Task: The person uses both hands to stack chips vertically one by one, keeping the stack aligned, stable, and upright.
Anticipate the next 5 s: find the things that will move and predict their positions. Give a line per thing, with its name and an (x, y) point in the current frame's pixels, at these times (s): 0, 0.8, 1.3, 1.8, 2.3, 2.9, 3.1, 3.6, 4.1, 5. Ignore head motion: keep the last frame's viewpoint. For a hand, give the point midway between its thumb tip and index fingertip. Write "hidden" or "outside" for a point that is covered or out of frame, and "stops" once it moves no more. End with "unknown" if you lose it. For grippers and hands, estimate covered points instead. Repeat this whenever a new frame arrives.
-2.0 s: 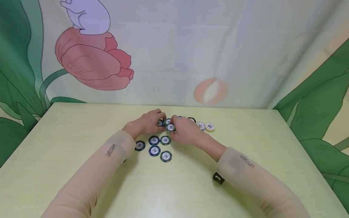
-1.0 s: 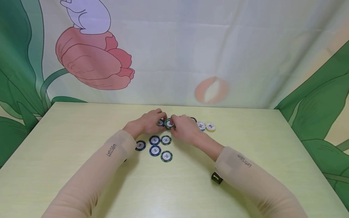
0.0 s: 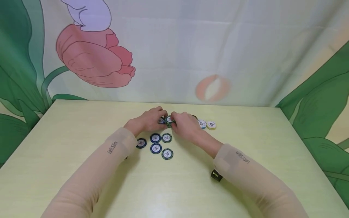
green poker chip: (167, 138) (167, 138) (167, 138) (170, 132) (171, 122) (170, 121) stops
right hand: (169, 121) (165, 135) (165, 136) (168, 132) (170, 123) (169, 123) (168, 122) (169, 120) (170, 120) (170, 125)

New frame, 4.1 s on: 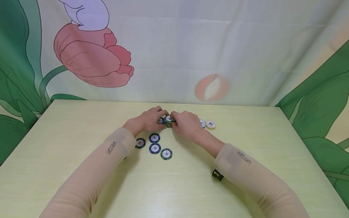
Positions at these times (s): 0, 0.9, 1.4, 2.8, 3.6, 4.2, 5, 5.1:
green poker chip: (166, 154) (166, 154) (166, 154) (172, 126) (170, 120) stops
right hand: (169, 120) (169, 125) (165, 148) (169, 125) (168, 120) (168, 119) (165, 116) (165, 116)

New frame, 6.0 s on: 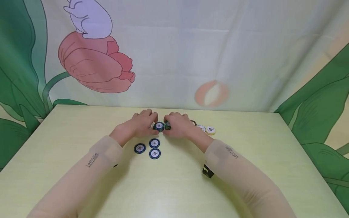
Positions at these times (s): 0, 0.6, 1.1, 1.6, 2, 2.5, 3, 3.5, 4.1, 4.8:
blue poker chip: (154, 144) (155, 143) (154, 141) (154, 141) (155, 142) (155, 132) (156, 128) (158, 126) stops
left hand: (156, 126) (153, 137) (153, 137) (152, 141) (152, 141) (153, 131) (154, 127) (156, 125) stops

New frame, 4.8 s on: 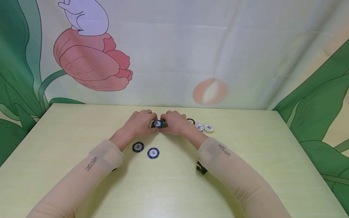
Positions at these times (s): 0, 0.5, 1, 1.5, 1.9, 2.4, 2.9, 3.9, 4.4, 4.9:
blue poker chip: (153, 153) (153, 153) (154, 150) (156, 143) (154, 140) (155, 141) (154, 133) (155, 124) stops
left hand: (155, 124) (155, 141) (153, 145) (154, 139) (153, 138) (151, 140) (151, 131) (153, 123) stops

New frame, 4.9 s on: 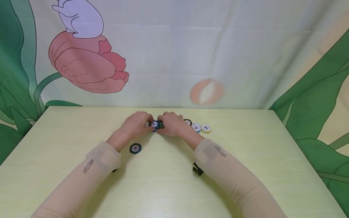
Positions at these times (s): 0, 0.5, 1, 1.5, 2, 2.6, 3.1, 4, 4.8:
blue poker chip: (135, 148) (135, 148) (135, 148) (135, 149) (137, 148) (143, 142) (143, 140) (146, 140) (153, 127)
left hand: (152, 124) (152, 124) (145, 128) (138, 139) (137, 142) (142, 137) (142, 139) (143, 138) (149, 127)

